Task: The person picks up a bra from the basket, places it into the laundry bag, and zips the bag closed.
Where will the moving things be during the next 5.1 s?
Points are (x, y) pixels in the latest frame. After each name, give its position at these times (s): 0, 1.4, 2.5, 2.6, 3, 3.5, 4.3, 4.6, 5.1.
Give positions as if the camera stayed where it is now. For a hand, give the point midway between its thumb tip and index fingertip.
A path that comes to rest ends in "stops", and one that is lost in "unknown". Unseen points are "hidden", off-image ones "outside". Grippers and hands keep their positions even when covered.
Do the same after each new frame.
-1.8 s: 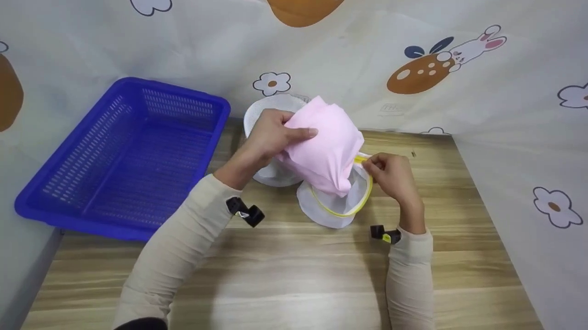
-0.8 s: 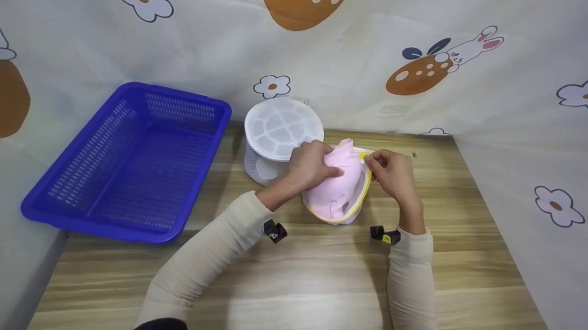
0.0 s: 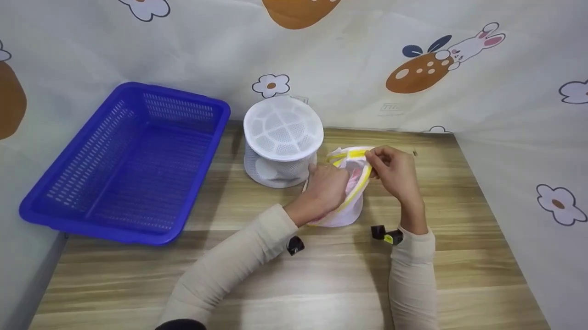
pink bra: (352, 182) (332, 189) stops
left hand: (340, 189) (304, 200) (306, 188) stops
right hand: (363, 159) (367, 161) (372, 159) (376, 160) (373, 160) (365, 166) (371, 156) (375, 150) (381, 145)

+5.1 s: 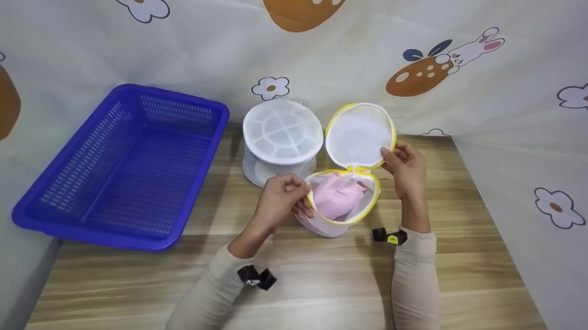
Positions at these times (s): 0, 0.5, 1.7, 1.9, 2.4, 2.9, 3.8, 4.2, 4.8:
right hand: (381, 149) (387, 145) (386, 161) (385, 165) (384, 172) (378, 184) (370, 198) (372, 181) (351, 174)

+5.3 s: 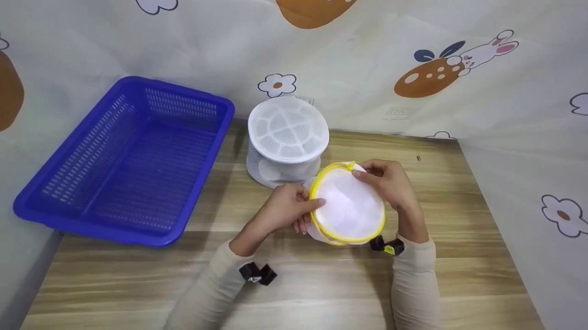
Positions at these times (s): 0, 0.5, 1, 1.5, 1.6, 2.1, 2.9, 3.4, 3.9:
left hand: (314, 208) (307, 180) (329, 161) (337, 170) (335, 171) (330, 175) (325, 178) stops
right hand: (351, 174) (343, 178) stops

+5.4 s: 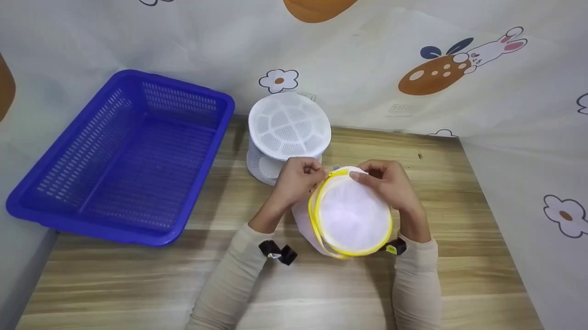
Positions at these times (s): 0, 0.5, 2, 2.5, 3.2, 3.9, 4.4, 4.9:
white mesh laundry bag with yellow zipper: (346, 212) (347, 212) (349, 209) (351, 209) (350, 206) (343, 209) (340, 217) (336, 219)
right hand: (350, 178) (351, 177) (357, 176) (358, 176) (358, 174) (347, 171) (338, 180) (338, 181)

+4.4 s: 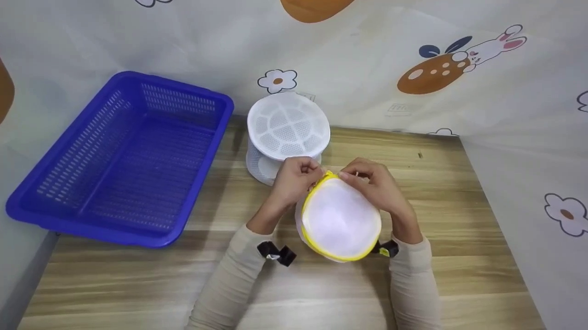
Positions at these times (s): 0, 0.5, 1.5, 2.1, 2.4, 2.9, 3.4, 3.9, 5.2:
right hand: (337, 180) (337, 181) (339, 183) (341, 183) (344, 182) (344, 183) (349, 182) stops

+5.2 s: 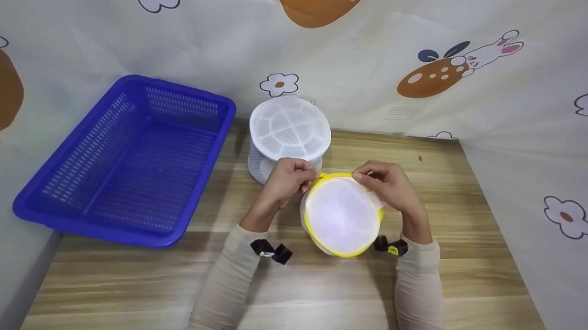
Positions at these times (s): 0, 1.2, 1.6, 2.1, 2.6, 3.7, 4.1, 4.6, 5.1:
right hand: (351, 180) (334, 183) (336, 183) (338, 183) (340, 183) (342, 184) (344, 184) (349, 181) (352, 180)

